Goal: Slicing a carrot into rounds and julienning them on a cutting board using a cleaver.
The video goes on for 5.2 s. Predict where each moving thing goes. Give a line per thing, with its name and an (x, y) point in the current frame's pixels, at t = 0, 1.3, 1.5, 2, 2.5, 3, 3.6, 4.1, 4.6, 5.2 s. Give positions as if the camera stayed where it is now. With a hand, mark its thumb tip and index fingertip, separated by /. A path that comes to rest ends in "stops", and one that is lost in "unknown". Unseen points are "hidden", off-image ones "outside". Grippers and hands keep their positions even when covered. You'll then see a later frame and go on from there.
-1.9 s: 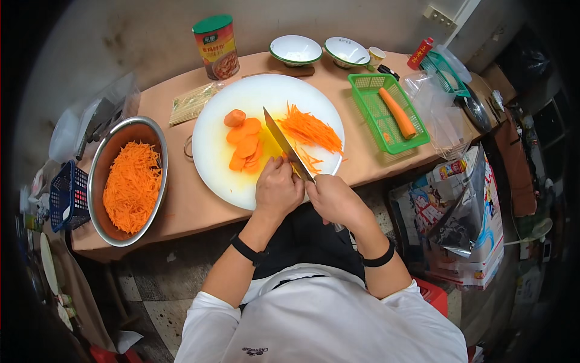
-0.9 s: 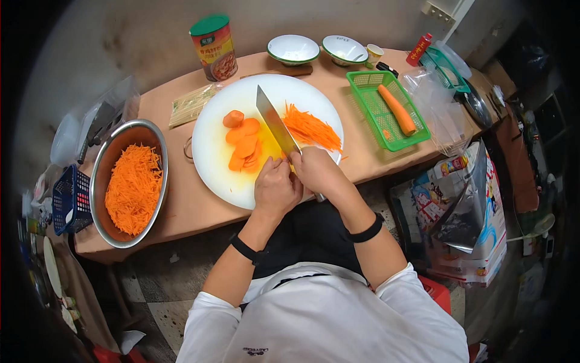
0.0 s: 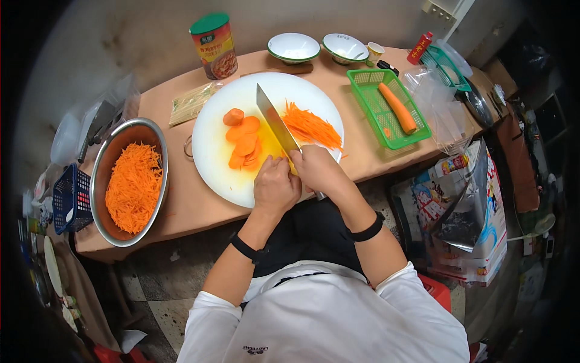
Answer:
steel cleaver: (280, 126) (281, 127) (280, 127) (292, 139) (290, 147) (281, 124) (293, 164) (308, 155) (308, 139) (308, 132)
left hand: (291, 173)/(287, 169) (293, 173)/(289, 161) (292, 172)/(289, 157) (292, 175)/(284, 159) (290, 173)/(286, 158) (292, 173)/(287, 164) (255, 166)/(253, 166) (251, 159)/(250, 162) (253, 160)/(251, 162) (247, 161)/(246, 166)
right hand: (294, 154)/(302, 172) (294, 154)/(302, 174) (297, 156)/(306, 176) (310, 170)/(316, 186) (308, 179)/(317, 196) (295, 153)/(304, 169) (326, 193)/(335, 206) (338, 175)/(349, 185) (336, 163)/(344, 175) (335, 162)/(341, 174)

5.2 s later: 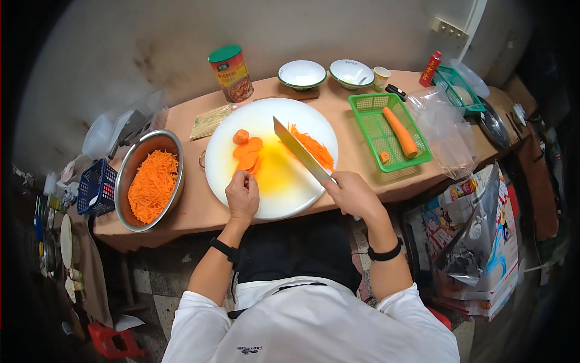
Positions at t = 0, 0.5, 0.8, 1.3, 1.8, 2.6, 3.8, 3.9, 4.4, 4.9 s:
steel cleaver: (303, 153) (349, 146) (354, 147) (302, 179) (306, 179) (312, 182) (301, 178) (295, 181) (287, 184) (283, 163)
thin carrot slices: hidden (250, 169) (250, 169) (252, 170) (251, 176) (263, 177) (285, 182) (284, 183) (282, 183) (285, 180)
left hand: (251, 175)/(249, 179) (254, 197)/(252, 199) (260, 201)/(256, 198) (252, 180)/(241, 165) (252, 187)/(241, 172) (261, 181)/(262, 176) (281, 199)/(284, 189) (281, 203)/(283, 194) (279, 204)/(282, 188) (280, 204)/(280, 195)
right hand: (324, 182)/(332, 194) (356, 185)/(364, 198) (359, 182)/(367, 199) (333, 201)/(342, 207) (331, 199)/(340, 204) (333, 210)/(338, 213) (315, 208)/(323, 212) (309, 212)/(319, 217) (299, 220)/(310, 224) (295, 193)/(303, 203)

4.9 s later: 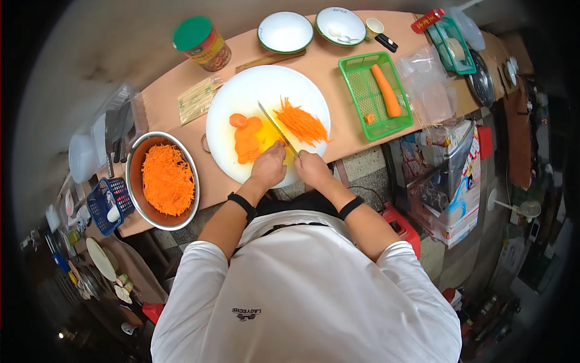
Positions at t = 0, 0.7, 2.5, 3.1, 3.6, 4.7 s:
left hand: (283, 165)/(281, 156) (283, 166)/(284, 148) stops

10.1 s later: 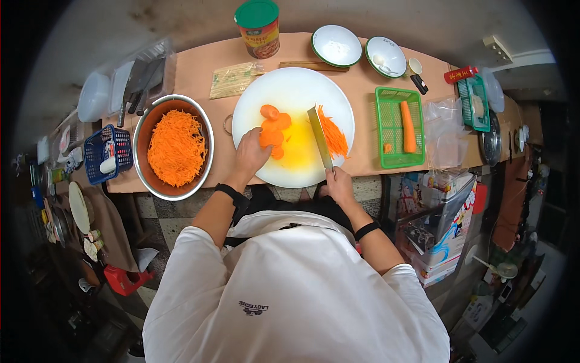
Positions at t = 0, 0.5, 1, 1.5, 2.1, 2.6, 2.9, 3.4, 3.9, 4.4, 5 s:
steel cleaver: (321, 140) (319, 140) (314, 141) (315, 140) (307, 145) (307, 135) (308, 138) (305, 128) (313, 138) (312, 143) (307, 122)
thin carrot slices: (270, 137) (271, 136) (271, 136) (300, 146) (301, 147) (304, 147) stops
left hand: (270, 146)/(260, 129) (263, 139)/(256, 134) (263, 139)/(262, 129) (297, 148)/(296, 138) (300, 164)/(303, 149) (305, 172)/(305, 148) (303, 170)/(305, 148) (299, 160)/(305, 149) (304, 155)/(309, 146) (304, 160)/(308, 149) (302, 166)/(308, 147)
right hand: (327, 170)/(330, 178) (326, 170)/(329, 175) (327, 171)/(331, 175) (321, 168)/(324, 177) (317, 171)/(321, 181) (318, 161)/(319, 173) (321, 163)/(320, 173) (316, 155)/(317, 167) (324, 165)/(324, 178) (325, 169)/(326, 180) (320, 146)/(320, 158)

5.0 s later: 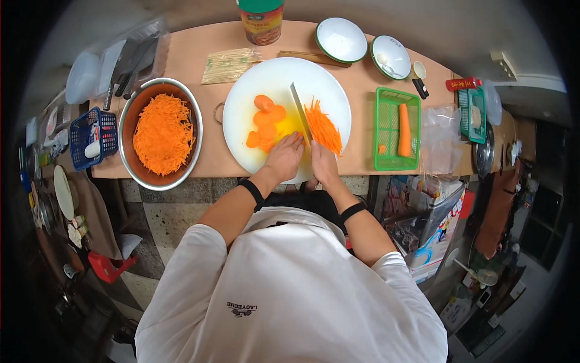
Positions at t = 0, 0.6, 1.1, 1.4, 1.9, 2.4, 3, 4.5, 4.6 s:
steel cleaver: (302, 115) (306, 131) (307, 128) (306, 136) (306, 116) (305, 135) (305, 131) (303, 118) (304, 120)
right hand: (314, 141)/(312, 153) (315, 158)/(311, 168) (318, 155)/(313, 165) (317, 162)/(313, 175) (314, 143)/(311, 153) (314, 161)/(312, 173) (314, 160)/(310, 169) (312, 145)/(309, 156) (313, 146)/(310, 156)

